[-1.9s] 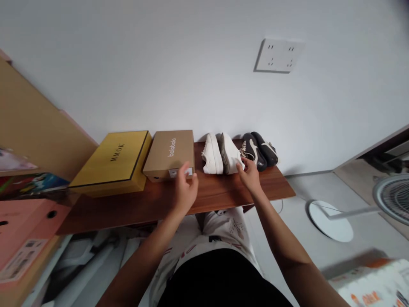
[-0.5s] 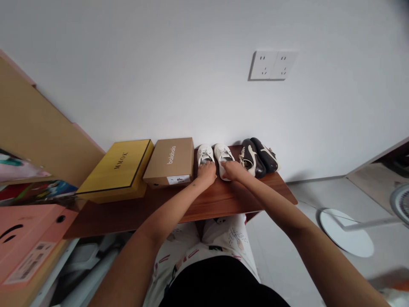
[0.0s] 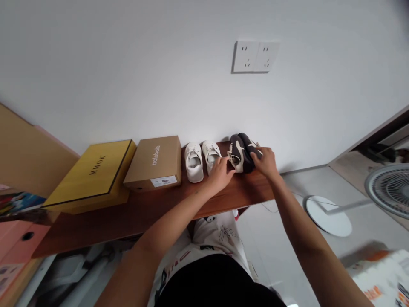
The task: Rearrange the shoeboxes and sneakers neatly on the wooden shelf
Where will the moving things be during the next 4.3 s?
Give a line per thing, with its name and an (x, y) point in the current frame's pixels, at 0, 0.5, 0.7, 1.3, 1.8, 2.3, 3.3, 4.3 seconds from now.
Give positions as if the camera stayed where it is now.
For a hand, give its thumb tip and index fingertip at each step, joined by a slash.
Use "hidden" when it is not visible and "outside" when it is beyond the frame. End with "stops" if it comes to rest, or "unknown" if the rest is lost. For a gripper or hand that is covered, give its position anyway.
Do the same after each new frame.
yellow shoebox: (95, 175) (95, 175) (95, 175) (95, 175) (95, 175) (95, 175) (69, 170) (102, 176)
black sneaker with cream laces: (238, 153) (237, 152) (234, 152) (230, 151) (229, 149) (233, 156) stops
left hand: (232, 171)/(229, 159) (246, 171)/(241, 164) (245, 171)/(243, 163) (243, 168)/(244, 165) (235, 161)/(238, 157) (128, 206)/(132, 211) (84, 197)/(65, 205) (110, 209)/(105, 210)
right hand: (251, 155)/(254, 151) (255, 163)/(259, 160) (256, 166)/(257, 158) (252, 168)/(250, 159) (243, 156)/(241, 152) (170, 196)/(174, 197) unknown

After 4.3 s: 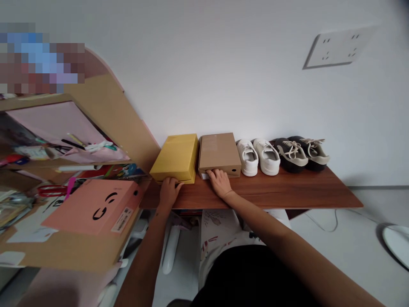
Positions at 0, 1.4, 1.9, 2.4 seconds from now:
left hand: (182, 184)/(178, 184) (248, 167)/(240, 163) (308, 163)/(304, 157) unknown
right hand: (213, 178)/(207, 173) (286, 170)/(281, 171) (311, 156)/(317, 153) (323, 155)/(325, 155)

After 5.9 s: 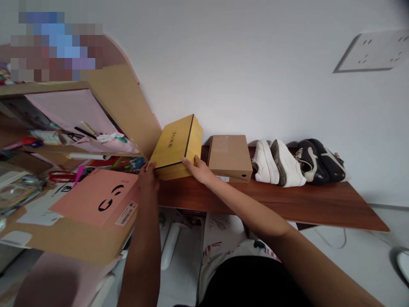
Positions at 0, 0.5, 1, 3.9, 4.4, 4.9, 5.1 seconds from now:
yellow shoebox: (178, 148) (181, 155) stops
left hand: (154, 163)/(152, 160) (162, 165)/(157, 162) (162, 164)/(153, 162) (217, 169)/(218, 169) (212, 161)/(207, 158) (209, 161)/(206, 161) (207, 164)/(201, 164)
right hand: (186, 159)/(192, 155) (190, 169)/(191, 168) (192, 170)/(194, 169) (262, 156)/(256, 150) (247, 163)/(243, 161) (242, 164)/(240, 163) (243, 165)/(243, 165)

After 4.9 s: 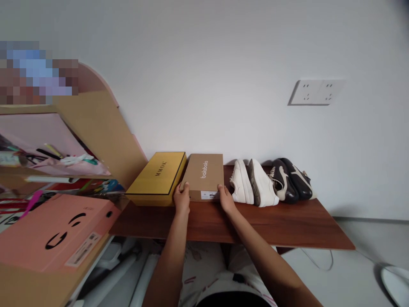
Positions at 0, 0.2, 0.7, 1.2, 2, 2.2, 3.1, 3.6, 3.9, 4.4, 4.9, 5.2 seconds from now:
yellow shoebox: (158, 177) (158, 177) (158, 177) (158, 177) (158, 177) (158, 177) (158, 177) (158, 177) (158, 177) (158, 177) (151, 173) (146, 171)
white sneaker: (263, 184) (263, 184) (262, 183) (261, 181) (254, 178) stops
black sneaker with cream laces: (282, 181) (282, 181) (282, 181) (282, 181) (282, 181) (282, 181) (275, 175) (273, 175) (277, 174) (277, 180) stops
black sneaker with cream laces: (299, 179) (299, 179) (299, 179) (299, 179) (299, 179) (299, 179) (307, 173) (294, 176) (295, 174) (300, 182) stops
left hand: (187, 183)/(185, 182) (184, 186)/(179, 185) (240, 199)/(230, 189) (245, 196)/(240, 189) (243, 199)/(245, 189) (242, 199)/(245, 190) (292, 200)/(288, 190) (291, 198)/(291, 190) (288, 196)/(289, 186) (169, 205)/(168, 208) unknown
right hand: (220, 185)/(220, 183) (219, 187)/(222, 185) (271, 200)/(277, 197) (260, 197)/(265, 191) (252, 197)/(253, 188) (252, 198)/(251, 189) (303, 194)/(306, 189) (299, 197)/(298, 190) (293, 184)/(291, 177) (218, 202)/(218, 204) (213, 185)/(214, 192) (204, 190)/(225, 187)

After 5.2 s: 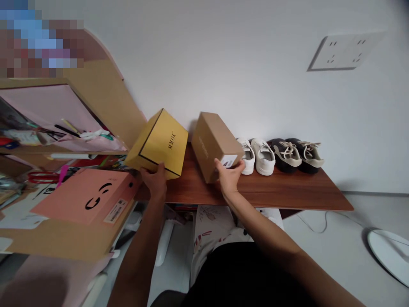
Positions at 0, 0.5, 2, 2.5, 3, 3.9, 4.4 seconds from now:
yellow shoebox: (158, 145) (167, 150) (173, 152) stops
black sneaker with cream laces: (307, 155) (307, 155) (307, 155) (307, 155) (307, 155) (311, 148) (307, 151)
left hand: (162, 163)/(152, 165) (174, 175)/(174, 171) (255, 166)/(255, 159) (247, 161)/(245, 162) unknown
right hand: (217, 161)/(235, 158) (206, 169)/(203, 161) (261, 165)/(269, 159) (275, 163)/(272, 161) (278, 169)/(278, 171) (327, 157)/(325, 158) (318, 161)/(320, 162)

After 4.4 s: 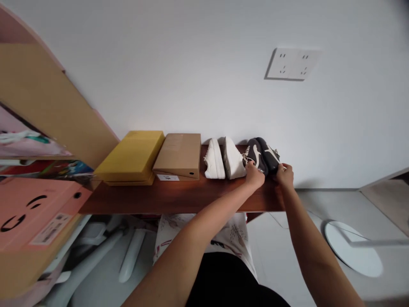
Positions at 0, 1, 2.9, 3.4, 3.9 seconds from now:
yellow shoebox: (132, 157) (132, 157) (130, 154) (131, 152) (122, 151)
black sneaker with cream laces: (254, 156) (246, 160) stops
black sneaker with cream laces: (270, 155) (259, 158) stops
left hand: (262, 172)/(256, 161) (114, 189)/(113, 187) unknown
right hand: (279, 165)/(281, 166) (143, 189)/(148, 183) (123, 158)/(139, 154) (133, 158)/(140, 150) (126, 163)/(135, 164)

